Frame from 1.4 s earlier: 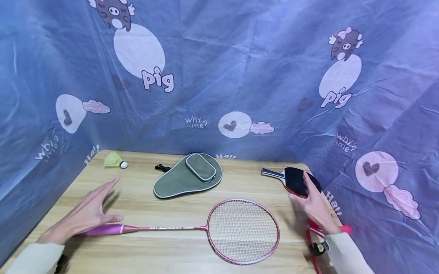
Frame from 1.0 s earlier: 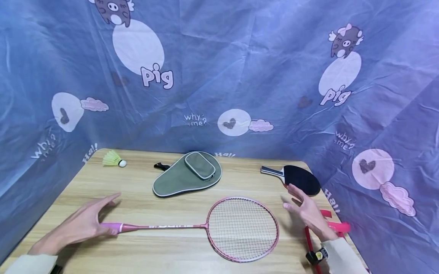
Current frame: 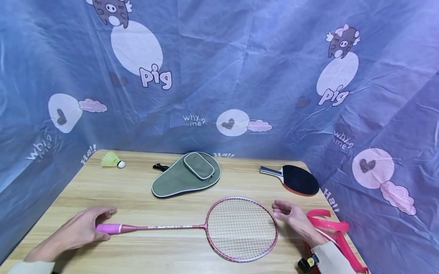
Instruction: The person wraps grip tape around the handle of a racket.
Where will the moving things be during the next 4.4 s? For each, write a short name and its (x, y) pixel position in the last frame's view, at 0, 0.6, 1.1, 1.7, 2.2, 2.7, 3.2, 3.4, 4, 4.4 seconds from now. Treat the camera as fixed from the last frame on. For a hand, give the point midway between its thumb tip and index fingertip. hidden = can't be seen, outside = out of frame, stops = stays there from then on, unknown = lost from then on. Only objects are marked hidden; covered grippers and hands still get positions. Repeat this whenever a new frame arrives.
pink badminton racket: (193, 226) (192, 225) (193, 217) (203, 200) (212, 179) (220, 166) (201, 124) (196, 113) (202, 113) (202, 117)
left hand: (115, 228) (112, 234) (112, 229) (123, 217) (143, 210) (159, 213) (171, 198) (179, 193) (200, 195) (208, 196)
right hand: (278, 210) (273, 212) (280, 202) (300, 178) (329, 132) (342, 90) (316, 105) (291, 123) (222, 185) (205, 209)

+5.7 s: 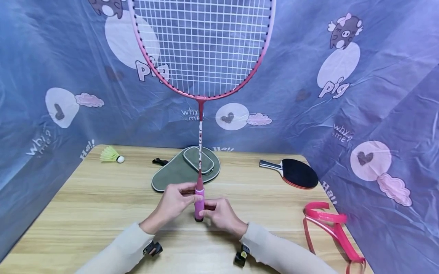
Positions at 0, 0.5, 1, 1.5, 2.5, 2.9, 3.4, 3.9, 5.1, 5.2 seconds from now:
red grip tape strip: (334, 228) (334, 228) (334, 228) (334, 228) (325, 224) (323, 224) (325, 220) (333, 218) hidden hidden
right hand: (200, 212) (202, 209) (250, 174) (305, 169) (324, 204) (326, 204) (331, 192) (333, 174) (288, 141) (272, 145)

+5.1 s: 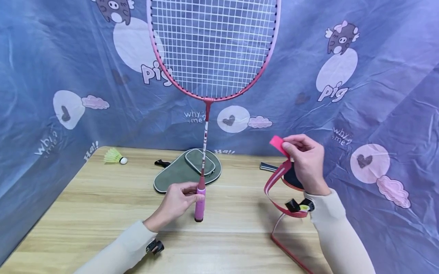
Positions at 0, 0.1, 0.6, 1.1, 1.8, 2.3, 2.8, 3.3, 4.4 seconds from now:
pink badminton racket: (206, 122) (207, 122) (207, 121) (211, 121) (216, 123) (217, 124) (215, 123) (206, 113) (215, 116)
red grip tape strip: (285, 211) (279, 214) (247, 216) (244, 217) (242, 216) (240, 216) (239, 216) (242, 218) (238, 234)
right hand: (288, 142) (273, 145) (226, 168) (210, 186) (210, 185) (210, 184) (209, 182) (209, 187) (213, 189)

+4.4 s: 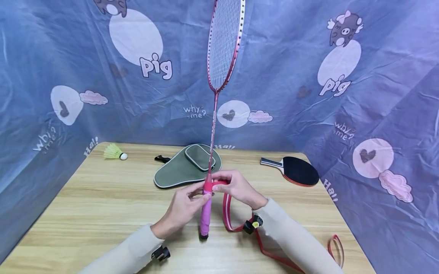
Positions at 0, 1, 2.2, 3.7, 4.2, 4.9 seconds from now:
pink badminton racket: (215, 112) (223, 111) (227, 113) (214, 108) (215, 109) (225, 112)
red grip tape strip: (238, 229) (237, 228) (241, 218) stops

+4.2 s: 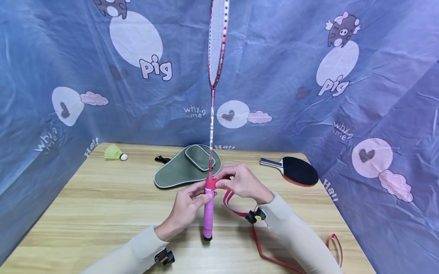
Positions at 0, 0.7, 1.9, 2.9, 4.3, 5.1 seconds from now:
pink badminton racket: (213, 109) (223, 112) (219, 108) (222, 105) (204, 108) (209, 104)

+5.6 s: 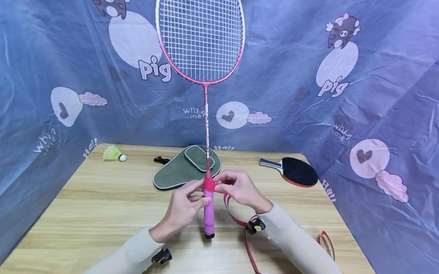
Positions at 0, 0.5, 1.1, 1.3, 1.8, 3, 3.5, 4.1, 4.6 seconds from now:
pink badminton racket: (206, 105) (214, 107) (226, 105) (231, 105) (221, 104) (227, 104) (236, 103) (222, 99) (218, 99)

